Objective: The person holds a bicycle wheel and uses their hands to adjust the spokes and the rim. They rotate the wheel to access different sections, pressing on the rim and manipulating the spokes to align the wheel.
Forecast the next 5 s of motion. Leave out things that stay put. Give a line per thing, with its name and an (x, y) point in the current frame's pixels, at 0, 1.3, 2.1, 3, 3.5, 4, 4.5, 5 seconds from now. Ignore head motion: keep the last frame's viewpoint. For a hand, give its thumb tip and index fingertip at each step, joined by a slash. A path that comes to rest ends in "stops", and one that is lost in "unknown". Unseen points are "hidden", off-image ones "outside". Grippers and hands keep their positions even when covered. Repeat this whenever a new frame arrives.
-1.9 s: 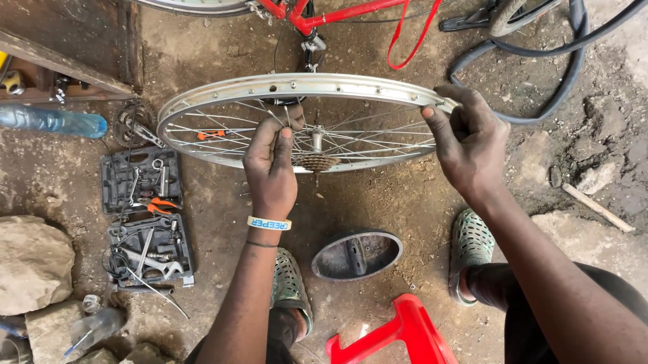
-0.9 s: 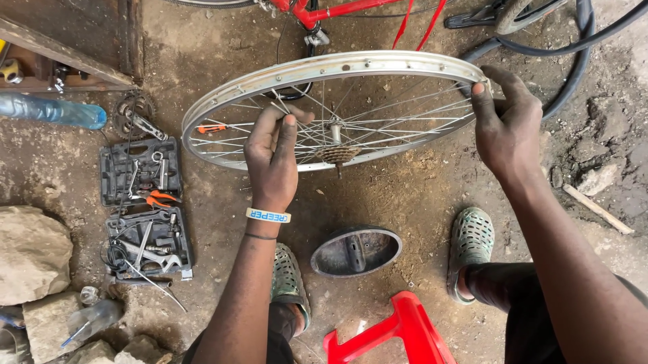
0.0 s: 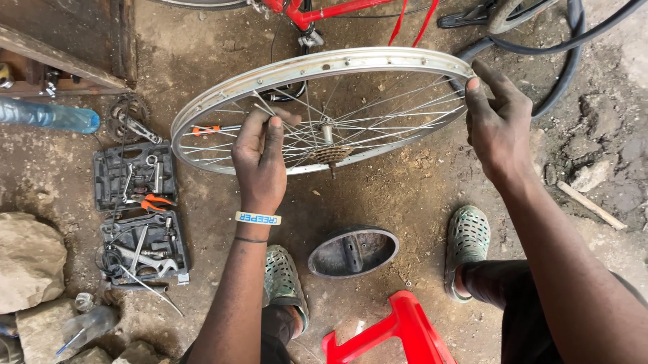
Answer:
silver bicycle wheel without tire: (325, 119) (328, 120) (330, 121) (324, 123) (343, 129) (358, 135) (359, 127) (362, 126)
left hand: (276, 118)/(291, 120) (293, 124)/(309, 132) (297, 128)/(311, 142) (292, 122)/(312, 120) (345, 149)/(363, 124) (375, 165)/(384, 122) (306, 136)/(316, 132) (276, 131)/(265, 134)
right hand: (471, 82)/(474, 61) (521, 88)/(509, 84) (456, 88)/(474, 58) (447, 100)/(478, 59) (365, 163)/(371, 137) (373, 149)/(376, 152) (396, 128)/(389, 135) (412, 125)/(397, 136)

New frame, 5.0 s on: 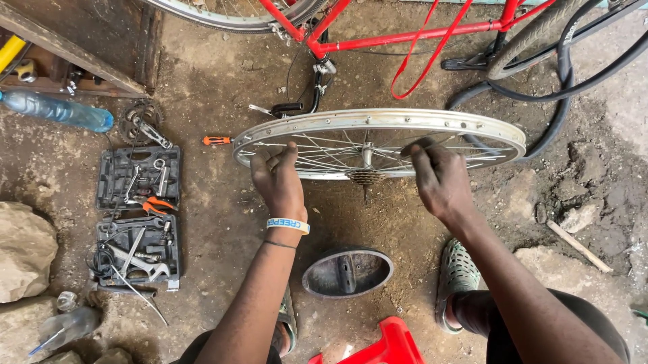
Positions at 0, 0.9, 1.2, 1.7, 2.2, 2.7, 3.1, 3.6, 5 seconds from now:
silver bicycle wheel without tire: (371, 148) (371, 145) (383, 146) (390, 144) (391, 142) (386, 143) (380, 146) (368, 153) (358, 145)
left hand: (291, 145)/(280, 147) (296, 145)/(301, 139) (312, 140)/(318, 135) (316, 138)/(330, 138) (316, 139)/(331, 139) (303, 139)/(319, 139) (285, 146)/(296, 144) (371, 179)/(360, 168) (335, 169)/(355, 138)
right hand: (417, 151)/(402, 160) (411, 151)/(408, 152) (409, 151)/(409, 150) (444, 134)/(433, 136) (451, 134)/(433, 137) (438, 135)/(421, 138) (421, 148)/(406, 149) (388, 161)/(387, 179) (397, 159)/(388, 162)

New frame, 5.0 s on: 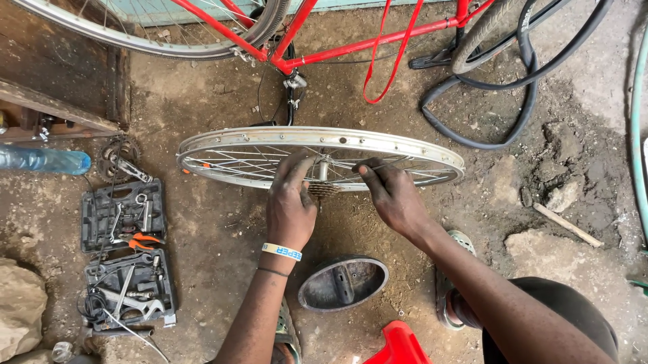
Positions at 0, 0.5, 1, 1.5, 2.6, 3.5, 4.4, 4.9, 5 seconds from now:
silver bicycle wheel without tire: (322, 162) (324, 162) (325, 163) (325, 163) (322, 163) (323, 162) (333, 170) stops
left hand: (303, 188)/(317, 156) (321, 183)/(317, 160) (323, 183)/(317, 164) (316, 183)/(316, 161) (317, 184)/(310, 161) (321, 182)/(313, 158) (252, 157)/(192, 137) (269, 189)/(235, 169) (269, 192)/(237, 175)
right hand: (362, 171)/(356, 173) (359, 171)/(353, 176) (359, 173)/(353, 174) (373, 172)/(363, 175) (359, 177)/(358, 175) (359, 182)/(358, 176) (415, 161)/(396, 174) (407, 159)/(395, 171) (406, 155)/(397, 173)

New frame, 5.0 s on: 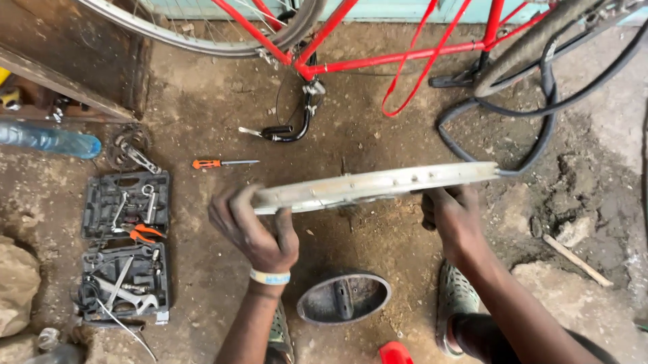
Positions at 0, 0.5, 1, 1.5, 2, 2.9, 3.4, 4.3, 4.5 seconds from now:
silver bicycle wheel without tire: (354, 188) (349, 223) (363, 257) (371, 236) (375, 234) (374, 228) (370, 223) (363, 214) (356, 205)
left hand: (293, 203)/(261, 182) (303, 254)/(270, 226) (326, 283)/(292, 242) (322, 245)/(284, 204) (328, 239)/(285, 218) (318, 234)/(283, 218) (310, 224)/(267, 206) (292, 224)/(245, 208) (281, 226)/(234, 211)
right hand: (432, 177)/(421, 194) (431, 210)/(435, 224) (418, 256)/(410, 250) (383, 250)/(377, 249) (338, 292)/(329, 290) (342, 296)/(338, 299) (426, 243)/(422, 241) (480, 224)/(464, 218) (456, 227)/(447, 216)

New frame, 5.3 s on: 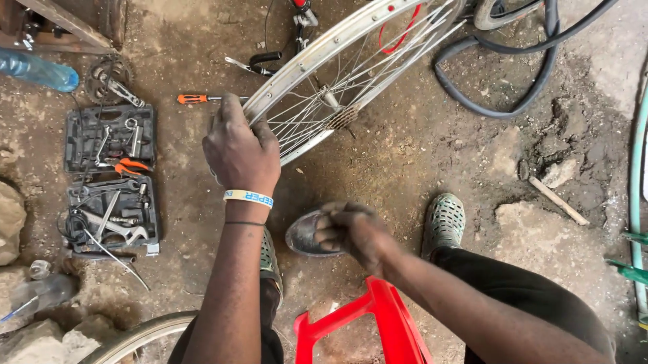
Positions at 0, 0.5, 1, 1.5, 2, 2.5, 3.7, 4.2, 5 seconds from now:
silver bicycle wheel without tire: (329, 93) (331, 99) (333, 96) (329, 89) (300, 113) (286, 114) (290, 146) (267, 162) (278, 150)
left hand: (257, 114)/(242, 107) (271, 140)/(248, 118) (260, 149)/(258, 135) (252, 129)/(253, 123) (257, 116)/(235, 113) (255, 129)/(222, 104) (223, 95)/(202, 89) (170, 103)/(160, 97) (191, 99)/(156, 91)
right hand: (334, 209)/(324, 208) (376, 179)/(379, 180) (361, 157)/(362, 155) (366, 154)/(365, 157) (351, 216)/(347, 212) (366, 231)/(365, 227) (388, 120)/(381, 142) (329, 209)/(325, 212) (331, 203)/(333, 192)

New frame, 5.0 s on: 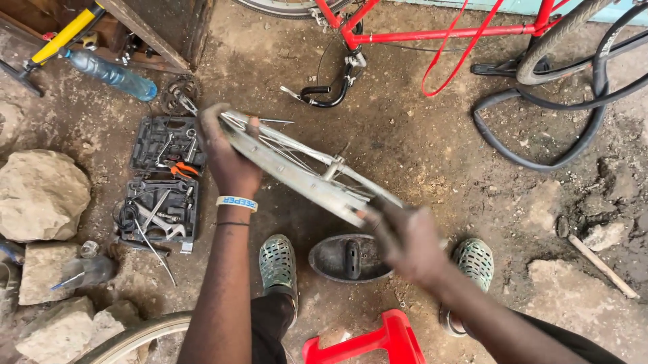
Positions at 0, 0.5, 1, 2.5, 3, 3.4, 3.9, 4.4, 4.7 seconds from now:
silver bicycle wheel without tire: (322, 170) (370, 144) (380, 142) (384, 139) (385, 137) (385, 139) (391, 157) stops
left hand: (256, 118)/(230, 109) (318, 120)/(308, 95) (313, 120)/(300, 102) (332, 129)/(301, 109) (338, 129)/(313, 117) (343, 131)/(316, 125) (370, 153)/(342, 146) (373, 157)/(342, 153) (371, 158)/(336, 157)
right hand: (364, 223)/(366, 214) (483, 120)/(496, 105) (507, 117)/(519, 104) (489, 119)/(510, 112) (436, 130)/(449, 121) (458, 112)/(481, 126) (502, 145)/(510, 142) (490, 141)/(506, 138) (496, 144)/(499, 135)

